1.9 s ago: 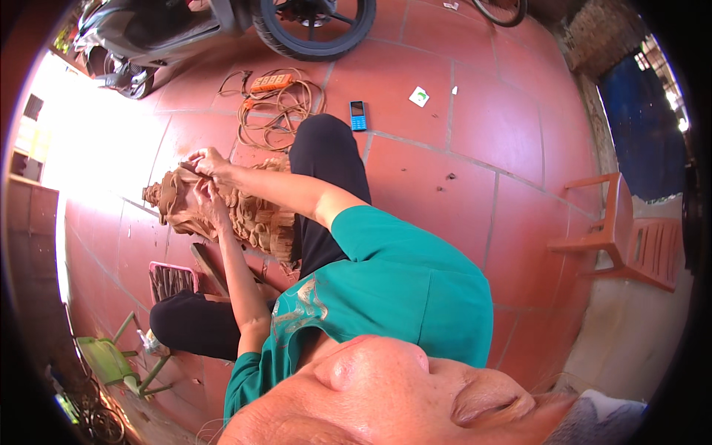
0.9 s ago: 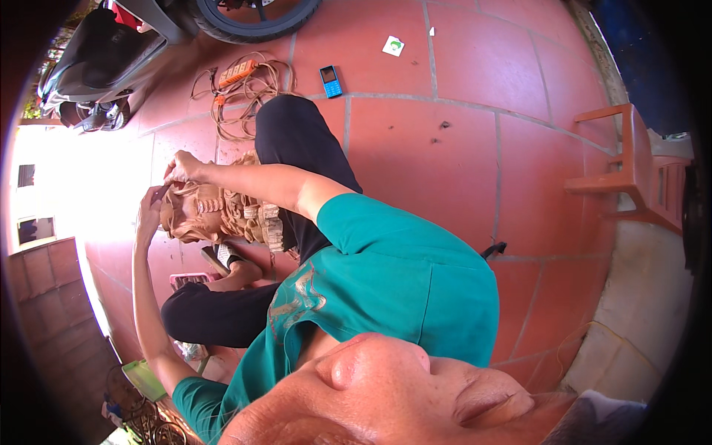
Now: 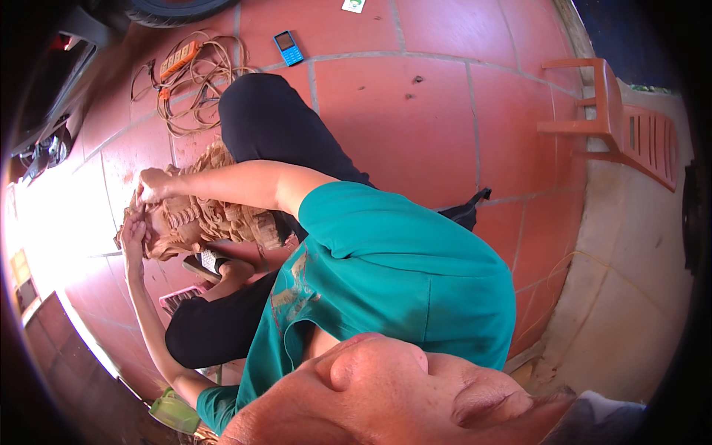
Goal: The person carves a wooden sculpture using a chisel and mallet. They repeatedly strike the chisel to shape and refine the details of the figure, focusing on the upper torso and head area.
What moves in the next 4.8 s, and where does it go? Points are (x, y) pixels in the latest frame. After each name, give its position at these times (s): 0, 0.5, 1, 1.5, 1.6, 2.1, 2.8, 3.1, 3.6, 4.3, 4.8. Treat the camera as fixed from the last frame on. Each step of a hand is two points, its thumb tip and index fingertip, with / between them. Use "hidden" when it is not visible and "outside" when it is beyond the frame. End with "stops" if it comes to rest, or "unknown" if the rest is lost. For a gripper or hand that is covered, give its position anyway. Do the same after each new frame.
small folded brown sandpaper strip: (139, 204) (148, 199) (134, 222) (140, 224) (145, 223) (143, 212) (149, 210) (147, 214) (148, 213) (166, 204) (150, 216)
left hand: (141, 220)/(143, 213) (147, 213)/(145, 197) (138, 235)/(133, 224) (142, 236)/(138, 229) (147, 233)/(144, 226) (149, 216)/(151, 218) (157, 217)/(156, 212) (155, 222)/(157, 219) (157, 222)/(155, 212) (165, 218)/(161, 205) (159, 223)/(156, 213)
right hand: (141, 206)/(140, 200) (147, 187)/(145, 193) (169, 178)/(163, 173) (186, 190)/(177, 175) stops

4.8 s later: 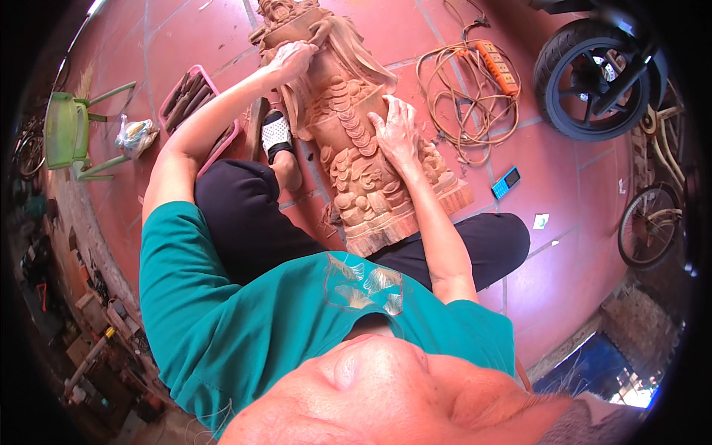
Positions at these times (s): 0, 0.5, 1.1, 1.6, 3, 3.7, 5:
small folded brown sandpaper strip: (315, 46) (333, 66) (343, 73) (340, 72) (329, 75) (328, 83) (318, 90)
left hand: (309, 62)/(319, 52) (317, 72)/(331, 60) (329, 73)/(341, 68) (321, 68)/(343, 69) (305, 76)/(325, 64) (312, 93)/(327, 79) (301, 89)/(318, 85)

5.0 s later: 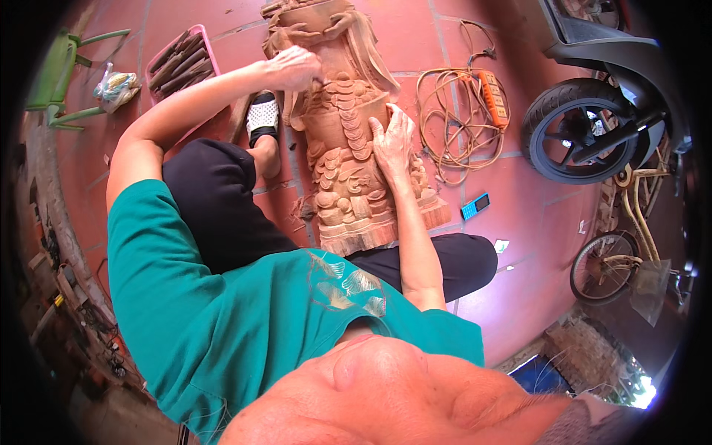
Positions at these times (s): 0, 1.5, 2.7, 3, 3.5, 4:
small folded brown sandpaper strip: (319, 80) (331, 79) (346, 79) (341, 74) (338, 73) (351, 81)
left hand: (303, 76)/(320, 76) (315, 77)/(325, 77) (327, 77)/(332, 76) (321, 71)/(334, 71) (317, 73)/(327, 71) (340, 82)/(336, 78)

